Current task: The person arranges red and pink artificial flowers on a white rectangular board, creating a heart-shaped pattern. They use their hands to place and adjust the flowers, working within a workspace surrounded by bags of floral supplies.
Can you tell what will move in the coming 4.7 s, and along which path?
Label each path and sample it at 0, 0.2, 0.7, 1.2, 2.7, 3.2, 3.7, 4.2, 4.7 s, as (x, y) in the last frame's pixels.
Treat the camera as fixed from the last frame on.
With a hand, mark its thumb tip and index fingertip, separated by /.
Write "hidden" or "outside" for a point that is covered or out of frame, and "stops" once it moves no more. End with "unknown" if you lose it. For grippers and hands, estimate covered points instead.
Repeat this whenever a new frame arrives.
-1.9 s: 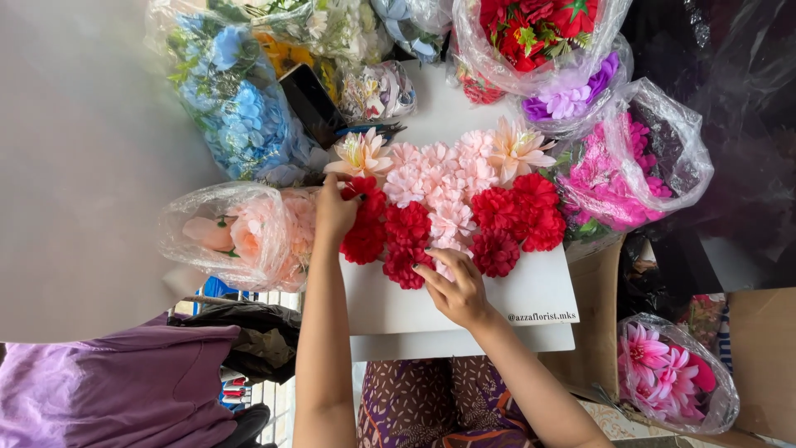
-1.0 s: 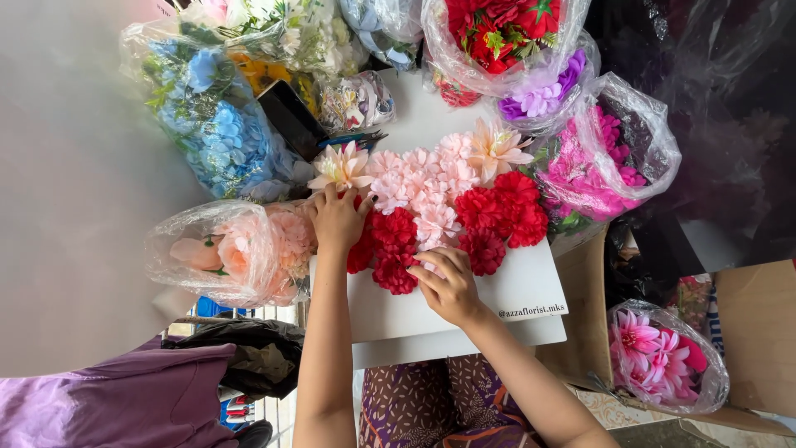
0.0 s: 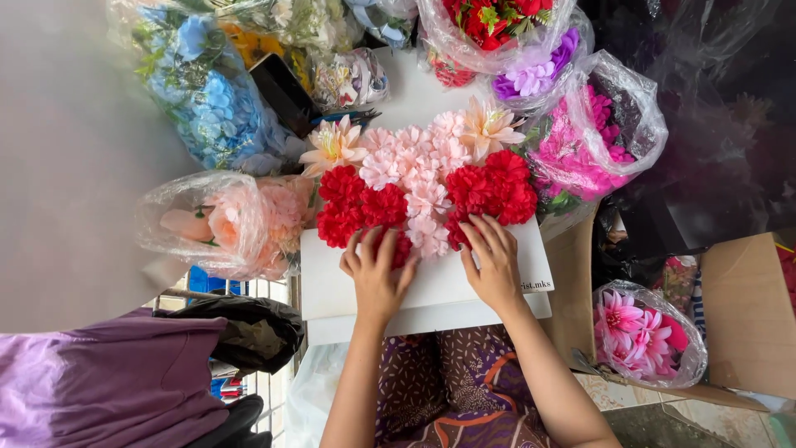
left hand: (422, 254)/(399, 228) (422, 260)/(425, 240) (359, 248)/(346, 236) (364, 248)/(366, 243) (410, 253)/(402, 226) (388, 244)/(381, 238) (382, 240)/(375, 236) (379, 231)/(365, 223) (412, 239)/(400, 220)
right hand: (462, 243)/(458, 223) (462, 243)/(460, 224) (468, 244)/(469, 222) (468, 243)/(469, 223) (468, 244)/(459, 235) (467, 244)/(458, 235) (465, 243)/(457, 235) (467, 244)/(460, 232) (439, 266)/(437, 240)

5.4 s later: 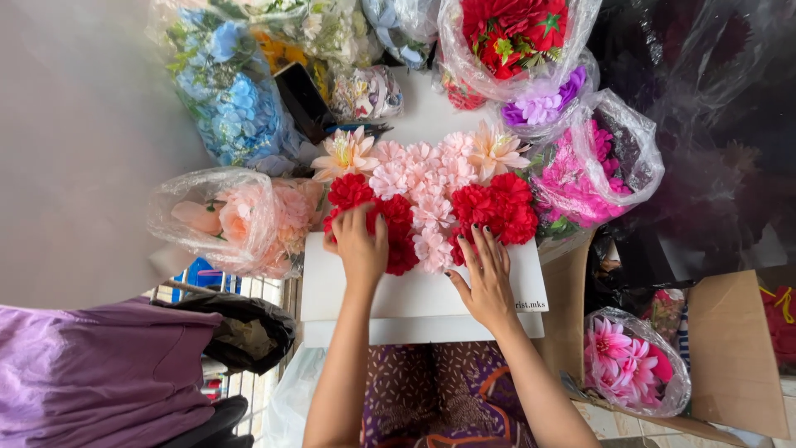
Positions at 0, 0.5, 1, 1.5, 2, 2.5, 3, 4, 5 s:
dark red artificial flower: (398, 255) (398, 255) (398, 255) (395, 250) (392, 247) stops
red artificial carnation: (396, 215) (396, 215) (396, 215) (396, 215) (396, 215) (396, 215) (396, 215) (389, 217) (435, 208)
light pink artificial flower: (433, 250) (433, 250) (433, 250) (433, 250) (433, 250) (426, 247) (371, 247) (365, 252) (369, 244)
left hand: (381, 217)/(374, 205) (382, 178)/(373, 183) (386, 198)/(380, 190) (424, 266)/(431, 257) (424, 263)/(430, 257) (426, 259)/(428, 254) (374, 256)/(370, 250) (365, 258)/(349, 253) (368, 250)/(348, 240)
right hand: (447, 270)/(459, 237) (444, 271)/(452, 243) (445, 266)/(448, 246) (448, 263)/(444, 246) (449, 263)/(441, 249) (453, 261)/(443, 248) (441, 244)/(443, 220) (402, 225)/(393, 220) (451, 219)/(442, 207)

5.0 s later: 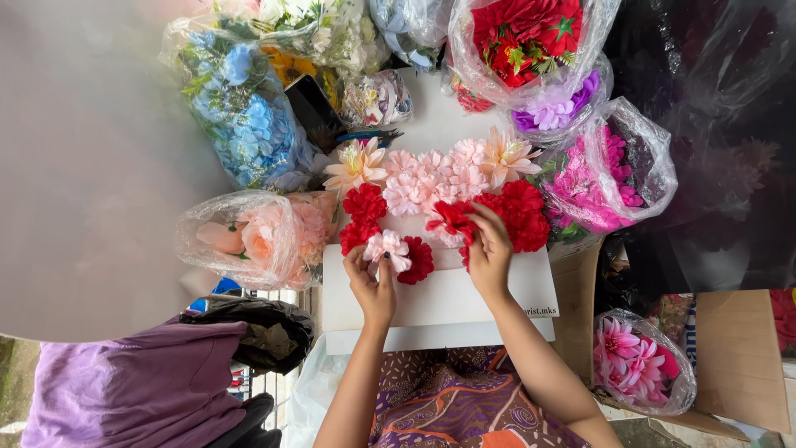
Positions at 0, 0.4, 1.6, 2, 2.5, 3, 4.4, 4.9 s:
dark red artificial flower: (415, 260) (415, 260) (415, 260) (415, 260) (415, 260) (410, 261) (366, 269) (368, 271)
red artificial carnation: (453, 219) (452, 244) (445, 256) (447, 252) (451, 257) stops
light pink artificial flower: (387, 251) (405, 212) stops
light pink artificial flower: (469, 180) (469, 180) (469, 180) (469, 180) (469, 180) (468, 177) (404, 250) (405, 251)
left hand: (386, 258)/(367, 248) (398, 219)/(385, 193) (408, 220)/(396, 202) (405, 217)/(395, 201) (394, 268)/(387, 259) (408, 260)/(400, 258) (359, 268)/(360, 272) (358, 268)/(357, 269)
right hand: (467, 227)/(459, 217) (464, 252)/(459, 247) (454, 267)/(440, 257) (454, 265)/(444, 252) (470, 235)/(469, 222) (469, 190)/(470, 185) (404, 266)/(401, 265) (409, 264)/(406, 260)

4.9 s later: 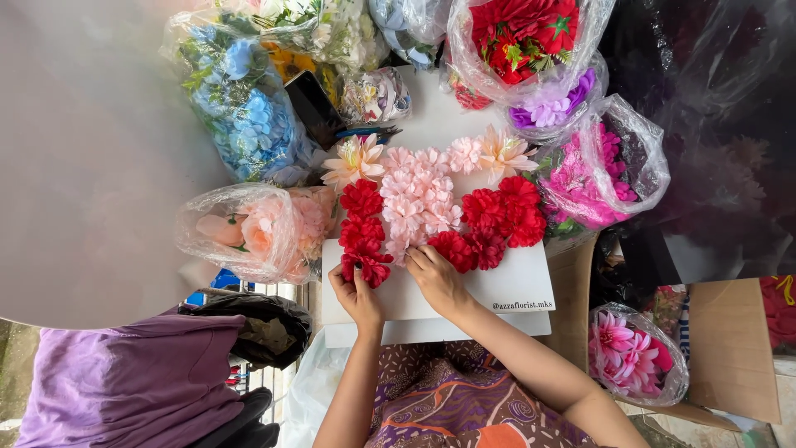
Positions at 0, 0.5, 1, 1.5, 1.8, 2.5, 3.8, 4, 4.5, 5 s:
dark red artificial flower: (367, 265) (359, 264) (373, 258) (373, 257) (380, 256) (388, 257) (439, 218) (443, 220) stops
light pink artificial flower: (442, 215) (442, 215) (442, 215) (442, 215) (442, 215) (442, 215) (495, 194) (529, 189) (507, 190) (468, 181)
left hand: (356, 264)/(355, 265) (365, 263)/(342, 265) (374, 261)/(349, 260) (371, 261)/(352, 260) (378, 262)/(360, 260) (386, 260)/(368, 259) (437, 219)/(427, 196) (439, 222)/(435, 198) (440, 227)/(436, 204) (372, 254)/(375, 253)
right hand: (407, 261)/(404, 257) (440, 262)/(436, 248) (484, 260)/(484, 247) (488, 255)/(488, 242) (486, 255)/(482, 244) (449, 257)/(459, 245) (506, 193)/(506, 191) (544, 187)/(543, 190) (511, 193)/(536, 174) (477, 181)/(500, 150)

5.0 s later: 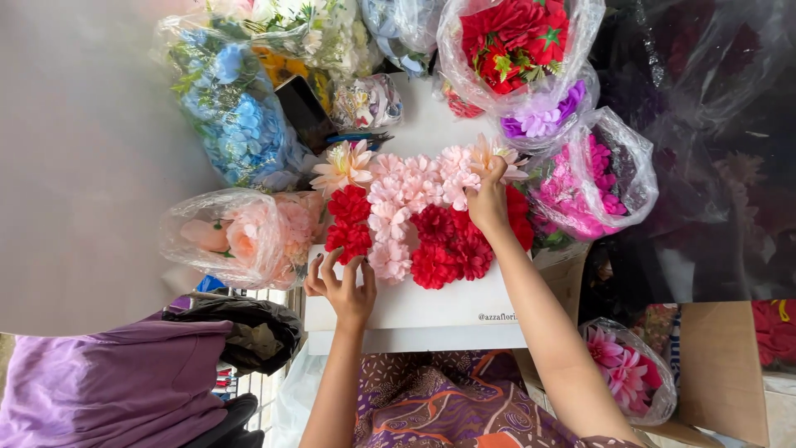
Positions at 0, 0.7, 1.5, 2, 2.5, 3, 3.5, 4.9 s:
red artificial carnation: (465, 225) (465, 225) (486, 219) (532, 225) (529, 231) (523, 228) (521, 224) (432, 195)
light pink artificial flower: (422, 192) (422, 192) (424, 184) (481, 219) (483, 221) (477, 219) stops
left hand: (361, 260)/(364, 259) (388, 224)/(384, 214) (415, 191)/(416, 185) (469, 222)/(470, 216) (473, 216)/(464, 202) (431, 228)/(435, 217) (425, 228)/(434, 219) (368, 254)/(372, 252)
right hand: (469, 189)/(492, 158) (480, 238)/(477, 221) (496, 226)/(492, 221) (535, 231)/(539, 227) (530, 232)/(535, 228) (526, 231)/(528, 231) (516, 234)/(523, 235) (437, 201)/(427, 199)

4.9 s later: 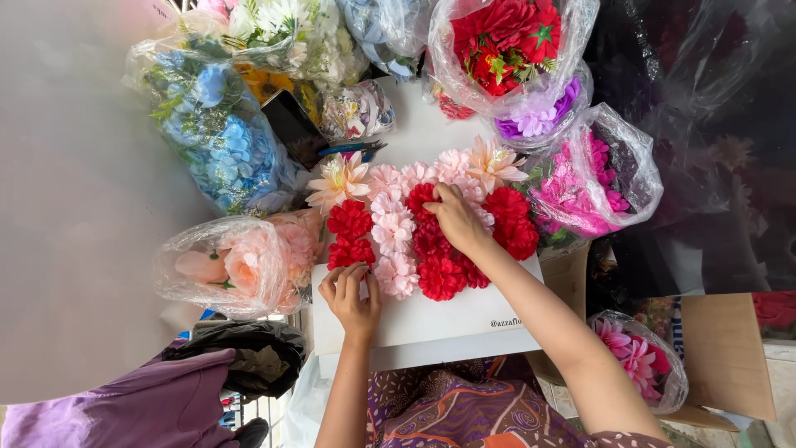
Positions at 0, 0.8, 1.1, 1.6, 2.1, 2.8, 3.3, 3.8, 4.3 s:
dark red artificial flower: (475, 271) (475, 271) (475, 271) (475, 271) (475, 268) (411, 272) (396, 281) (383, 280) (387, 279)
light pink artificial flower: (419, 175) (418, 175) (421, 159) (521, 227) (511, 272) (487, 264) (477, 259) (478, 261) (472, 253)
left hand: (366, 270)/(370, 268) (407, 273)/(401, 260) (413, 273)/(402, 243) (403, 268)/(402, 250) (482, 267)/(472, 255) (405, 273)/(395, 267) (394, 281)/(383, 280) (381, 280)/(361, 279) (386, 285)/(362, 280)
right hand: (430, 207)/(420, 207) (428, 172)/(424, 168) (432, 156)/(430, 148) (516, 233)/(535, 217) (509, 279)/(521, 266) (489, 264)/(500, 250) (480, 258)/(487, 245) (480, 261)/(483, 252) (434, 279)/(449, 265)

